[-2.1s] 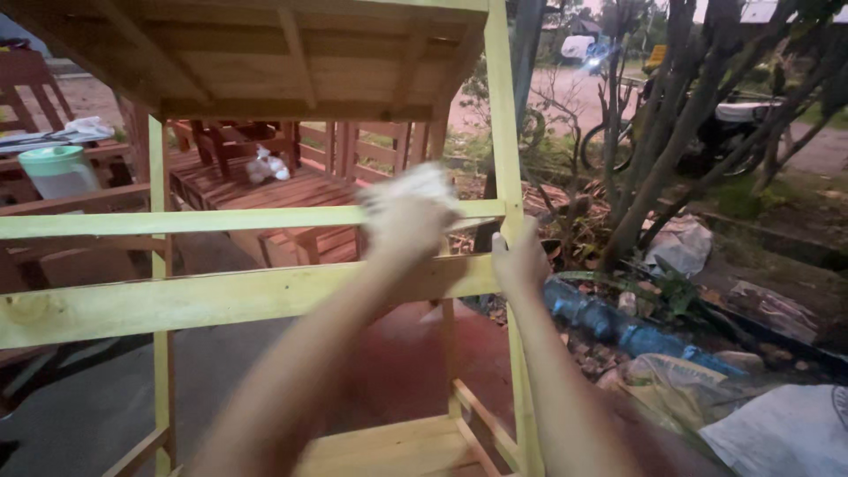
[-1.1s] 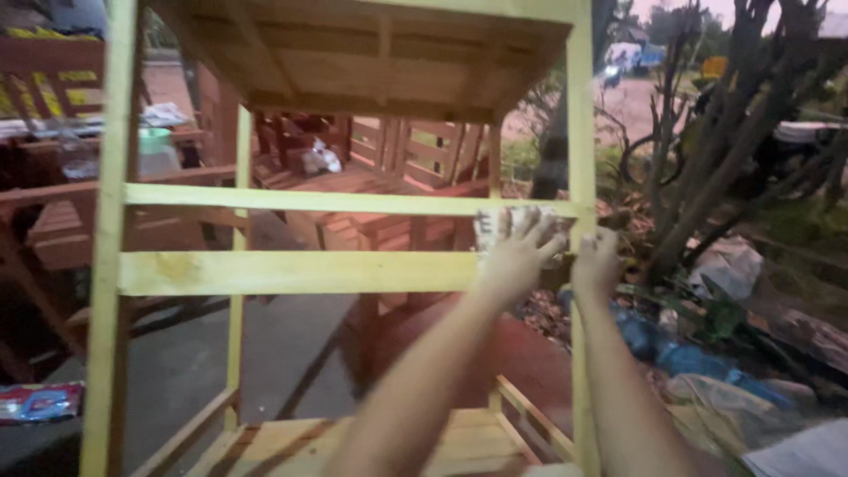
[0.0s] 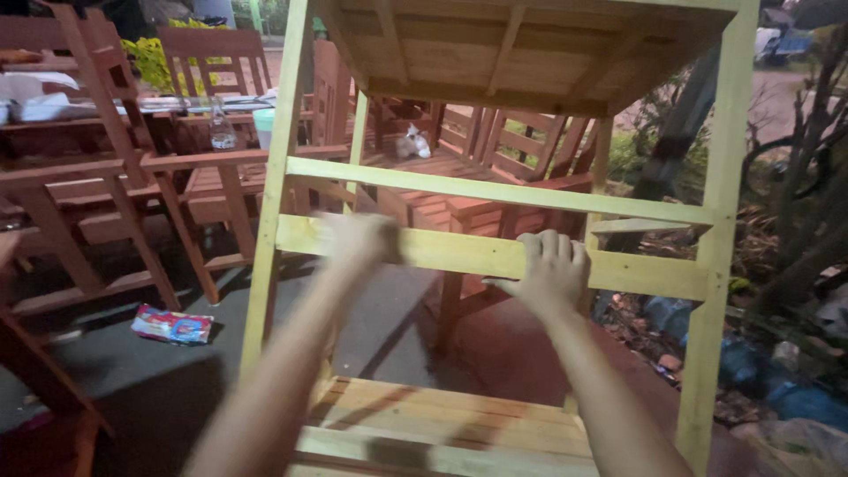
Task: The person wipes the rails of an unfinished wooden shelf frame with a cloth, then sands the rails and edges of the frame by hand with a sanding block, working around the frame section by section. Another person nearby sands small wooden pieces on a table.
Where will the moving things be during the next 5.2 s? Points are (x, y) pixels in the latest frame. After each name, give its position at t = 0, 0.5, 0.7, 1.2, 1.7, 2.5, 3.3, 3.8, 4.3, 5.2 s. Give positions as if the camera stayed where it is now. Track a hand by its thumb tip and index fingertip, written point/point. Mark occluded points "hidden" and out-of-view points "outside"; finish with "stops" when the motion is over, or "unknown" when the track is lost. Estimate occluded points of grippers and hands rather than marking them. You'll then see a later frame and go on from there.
folded sandpaper with white printed backing: (351, 235) (335, 221) (334, 219) (419, 223) (346, 213) (339, 225) (519, 245) (369, 227) (538, 254) (549, 256)
left hand: (391, 239)/(389, 233) (361, 224)/(336, 222) (364, 221)/(352, 203) (441, 246)/(457, 218) (368, 246)/(375, 200) (357, 226)/(351, 200) (530, 276)/(554, 241) (399, 246)/(414, 232) (571, 268)/(588, 248) (593, 271)/(604, 238)
right hand: (489, 282)/(526, 240) (483, 282)/(524, 242) (484, 281)/(523, 241) (503, 296)/(522, 234) (529, 293)/(544, 238) (541, 286)/(563, 242) (552, 289)/(571, 240) (653, 326)/(727, 277) (660, 320)/(724, 274) (651, 319)/(710, 272)

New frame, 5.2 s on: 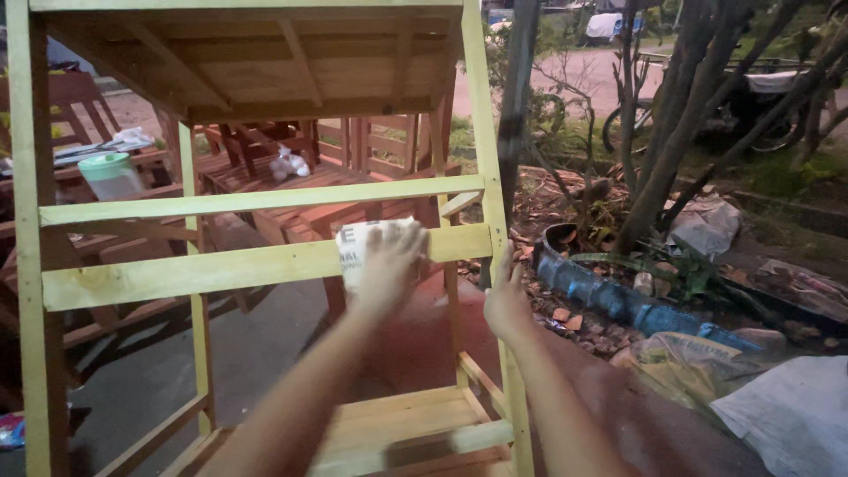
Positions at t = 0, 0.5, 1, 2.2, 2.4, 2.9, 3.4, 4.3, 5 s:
folded sandpaper with white printed backing: (374, 250) (309, 244) (425, 243) (370, 253) (459, 245) (206, 265) (410, 245) (259, 263) (70, 290)
left hand: (416, 255)/(418, 223) (326, 250)/(330, 222) (432, 278)/(461, 245) (400, 292)/(428, 268) (477, 268)/(503, 239) (225, 309)/(260, 275) (411, 287)/(446, 251) (287, 276)/(289, 256) (121, 273)/(93, 249)
right hand: (486, 285)/(517, 232) (489, 283)/(518, 232) (496, 284)/(518, 229) (496, 281)/(519, 230) (498, 278)/(523, 227) (498, 282)/(525, 231) (502, 282)/(527, 231) (504, 282)/(529, 232) (363, 293)/(360, 227)

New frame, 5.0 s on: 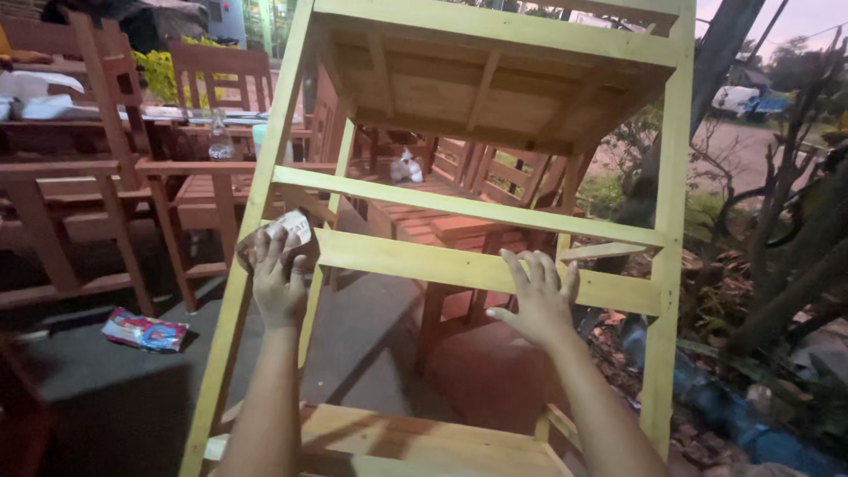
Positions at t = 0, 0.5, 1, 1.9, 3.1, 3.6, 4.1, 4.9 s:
folded sandpaper with white printed backing: (280, 240) (277, 245) (292, 281) (384, 288) (539, 310) (512, 309) (496, 308) (618, 328)
left hand: (315, 236)/(307, 210) (310, 241)/(289, 219) (245, 251)/(280, 229) (366, 250)/(378, 237) (527, 280)/(521, 268) (509, 269)/(498, 258) (510, 269)/(503, 256) (613, 294)/(614, 292)
right hand: (490, 316)/(507, 251) (495, 306)/(510, 254) (484, 288)/(506, 247) (482, 285)/(503, 245) (583, 298)/(581, 264) (581, 295)/(576, 265) (583, 287)/(576, 261) (622, 365)/(647, 305)

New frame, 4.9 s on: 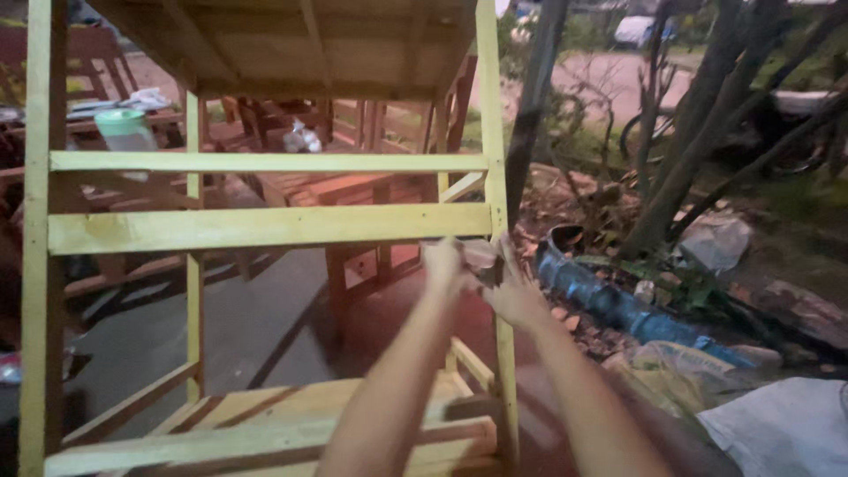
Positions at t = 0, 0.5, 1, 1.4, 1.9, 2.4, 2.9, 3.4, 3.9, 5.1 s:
folded sandpaper with white printed backing: (464, 254) (446, 255) (283, 229) (292, 218) (267, 210) (370, 218) (462, 215) (456, 202) (464, 206) (468, 200)
left hand: (455, 224)/(455, 221) (433, 227)/(429, 220) (329, 247)/(336, 201) (316, 245)/(337, 221) (314, 233)/(309, 209) (375, 244)/(404, 221) (475, 240)/(494, 220) (466, 223)/(476, 202) (484, 221)/(494, 195) (494, 221)/(496, 192)
right hand: (483, 288)/(494, 228) (493, 313)/(507, 236) (480, 246)/(513, 219) (490, 255)/(515, 227) (490, 257)/(513, 227) (490, 258)/(516, 225) (486, 257)/(507, 223) (494, 262)/(516, 218) (477, 259)/(506, 220) (484, 240)/(502, 208)

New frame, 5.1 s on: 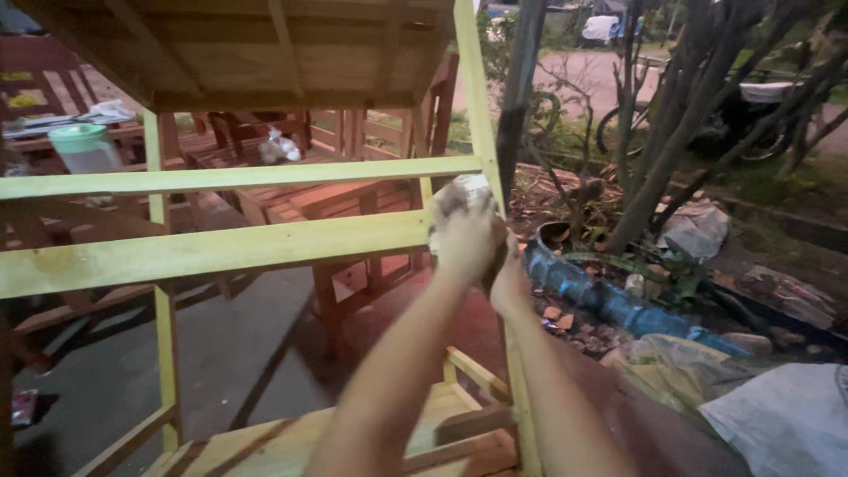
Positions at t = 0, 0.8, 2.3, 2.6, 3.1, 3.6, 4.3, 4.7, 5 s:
folded sandpaper with white printed backing: (464, 205) (354, 227) (265, 237) (31, 267) outside (29, 304) (207, 265) (156, 282) (137, 272)
left hand: (492, 227)/(492, 196) (352, 264)/(378, 230) (284, 244)/(279, 222) (142, 251)/(114, 233) (45, 250)/(14, 224) (101, 262)/(80, 259) (212, 271)/(198, 241) (169, 261)/(170, 250) (167, 273)/(150, 242)
right hand: (483, 247)/(499, 213) (490, 261)/(509, 229) (393, 246)/(389, 202) (388, 252)/(392, 205) (297, 264)/(311, 212) (299, 265)/(313, 215) (310, 265)/(315, 214) stops

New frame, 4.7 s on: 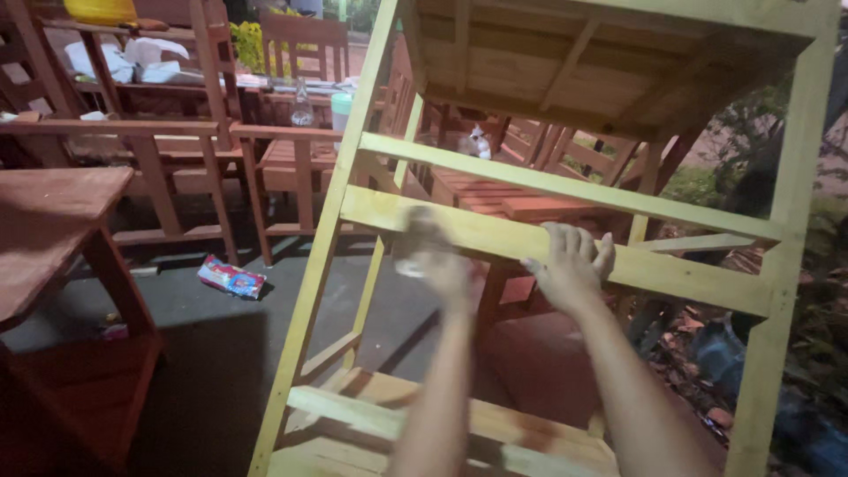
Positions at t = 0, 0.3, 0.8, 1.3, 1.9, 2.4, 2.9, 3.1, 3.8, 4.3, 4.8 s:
folded sandpaper with white printed backing: (419, 241) (423, 231) (458, 229) (347, 205) (322, 182) (415, 318) (475, 421) (535, 441) (543, 443) (547, 443) (496, 411)
left hand: (437, 228)/(434, 219) (440, 239)/(442, 211) (459, 232)/(459, 217) (380, 212)/(380, 195) (360, 184)/(347, 163) (414, 334)/(429, 312) (495, 440)/(507, 406) (571, 462)/(566, 430) outside/(581, 435) (406, 437)/(412, 387) (392, 436)/(372, 379)
right hand: (524, 263)/(550, 222) (528, 269)/(549, 223) (531, 270)/(549, 227) (532, 270)/(554, 229) (523, 272)/(550, 227) (554, 470)/(545, 448) (558, 457)/(568, 457) (572, 455)/(574, 453) outside/(559, 414) (559, 466)/(557, 432) (485, 442)/(467, 402)

